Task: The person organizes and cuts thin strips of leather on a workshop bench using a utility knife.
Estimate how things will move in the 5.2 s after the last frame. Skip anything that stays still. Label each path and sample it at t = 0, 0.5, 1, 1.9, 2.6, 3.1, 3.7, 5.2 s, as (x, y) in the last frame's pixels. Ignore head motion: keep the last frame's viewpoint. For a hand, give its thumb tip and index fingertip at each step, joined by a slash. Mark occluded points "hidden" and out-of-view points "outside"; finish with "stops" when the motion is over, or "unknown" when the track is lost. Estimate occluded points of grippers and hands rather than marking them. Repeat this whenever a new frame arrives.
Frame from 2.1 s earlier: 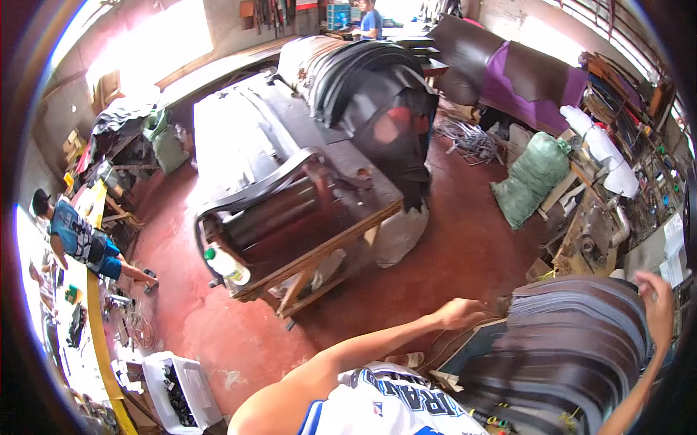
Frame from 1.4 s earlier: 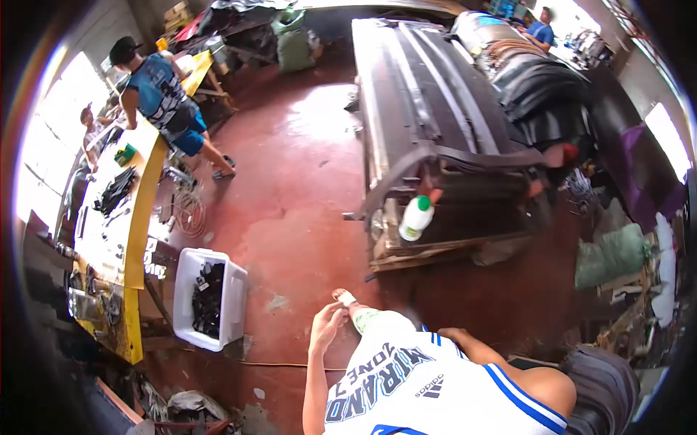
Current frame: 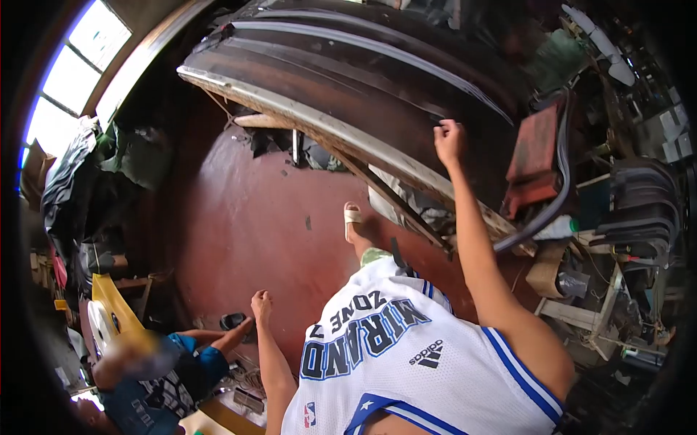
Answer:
thin bunch of dark brown leather strips: (338, 79) (323, 72) (296, 60) (296, 60) (332, 71) (335, 73) (332, 73) (329, 66)
left hand: (266, 293)/(268, 293) (287, 252)/(286, 253) (255, 164)/(258, 167) (270, 59)/(273, 54) (277, 61)/(281, 52) (274, 61)/(279, 51) (274, 61)/(281, 50) (277, 58)/(286, 45)
right hand: (437, 127)/(442, 124) (449, 116)/(452, 106) (423, 104)/(427, 95) (381, 99)/(387, 88) (389, 95)/(396, 87) (388, 96)/(394, 88) (385, 99)/(388, 91) (405, 96)/(412, 81)

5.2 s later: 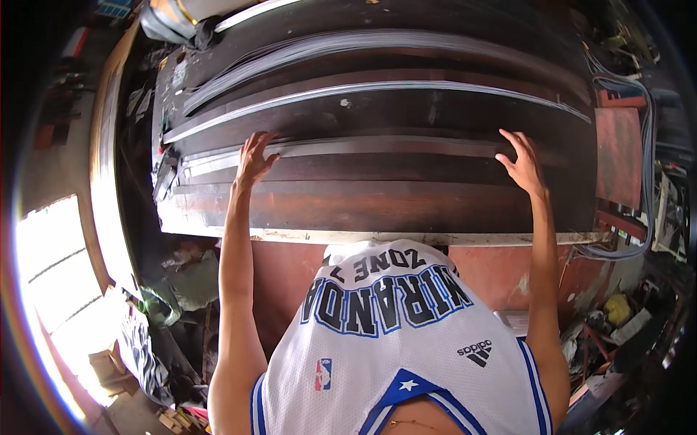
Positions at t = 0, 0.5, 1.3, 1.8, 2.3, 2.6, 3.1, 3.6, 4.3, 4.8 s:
thin bunch of dark brown leather strips: (376, 146) (370, 145) (369, 147) (379, 142) (373, 139) (364, 124) stops
thick bundle of grey-edged leather strips: (376, 85) (376, 85) (376, 85) (376, 85) (376, 85) (376, 85) (376, 85) (376, 85) (376, 85) (322, 73)
left hand: (278, 155)/(275, 132) (279, 158)/(279, 142) (232, 170)/(228, 161) (221, 159)/(215, 154) (227, 166)/(229, 148) (311, 219)/(323, 198) outside outside (156, 249)/(155, 238) (166, 205)/(167, 200)
right hand: (500, 156)/(502, 132) (494, 162)/(495, 143) (538, 159)/(540, 152) (545, 150)/(548, 143) (553, 146)/(556, 135) (513, 148)/(515, 124) (514, 145)/(513, 126) (511, 145)/(511, 120) (185, 126)/(190, 117) (178, 129)/(193, 120)

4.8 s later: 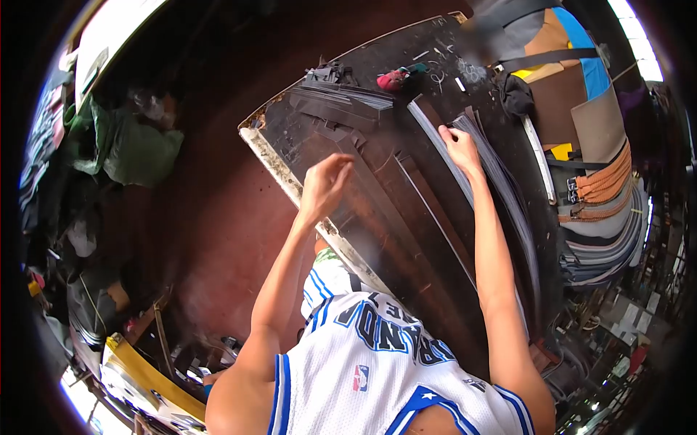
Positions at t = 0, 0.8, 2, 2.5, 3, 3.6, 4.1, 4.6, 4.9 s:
thick bundle of grey-edged leather strips: (470, 190) (468, 223) (493, 239) (517, 232) (572, 264) (594, 174) (538, 142) (391, 281) (368, 291)
left hand: (350, 166)/(352, 158) (422, 125)/(421, 114) (505, 179)/(496, 150) (531, 274)/(519, 254) (536, 297)/(534, 279) (555, 183)/(571, 158) (448, 116)/(479, 84) (330, 218)/(330, 201) (332, 231)/(331, 210)
right hand: (441, 125)/(444, 134) (429, 134)/(440, 133) (552, 151)/(524, 159) (661, 292)/(651, 240) unknown

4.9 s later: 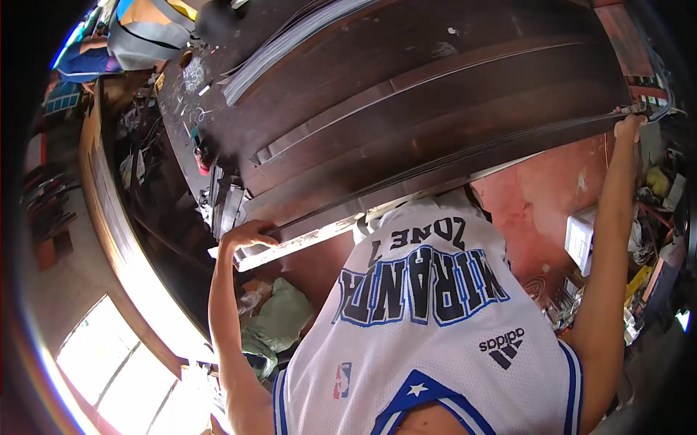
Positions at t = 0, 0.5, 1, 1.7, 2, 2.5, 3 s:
thick bundle of grey-edged leather strips: (430, 174) (422, 182) (399, 184) (411, 178) (418, 171) (494, 130) (503, 129)
left hand: (277, 248)/(279, 231) (276, 243)/(261, 229) (277, 239)/(262, 237) (290, 236)/(285, 212) (285, 234)/(282, 220) (321, 214)/(310, 190) (333, 191)/(326, 172)
right hand: (640, 116)/(627, 123) (631, 115)/(618, 109) (614, 108)/(599, 99) (605, 134)/(590, 127) (606, 106)/(590, 100) (587, 93)/(573, 101) (595, 105)/(599, 97)

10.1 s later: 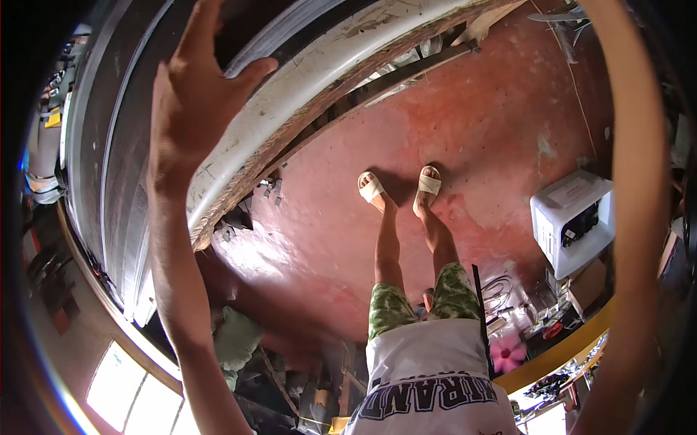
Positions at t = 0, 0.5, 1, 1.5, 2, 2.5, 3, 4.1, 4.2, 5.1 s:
thick bundle of grey-edged leather strips: (223, 60) outside outside outside outside outside outside outside outside outside
left hand: (263, 60)/outside (321, 2)/outside (320, 6)/outside outside stops
right hand: outside outside (399, 15)/outside (392, 21)/outside (392, 22)/outside (405, 3)/outside (405, 4)/outside (404, 3)/outside stops

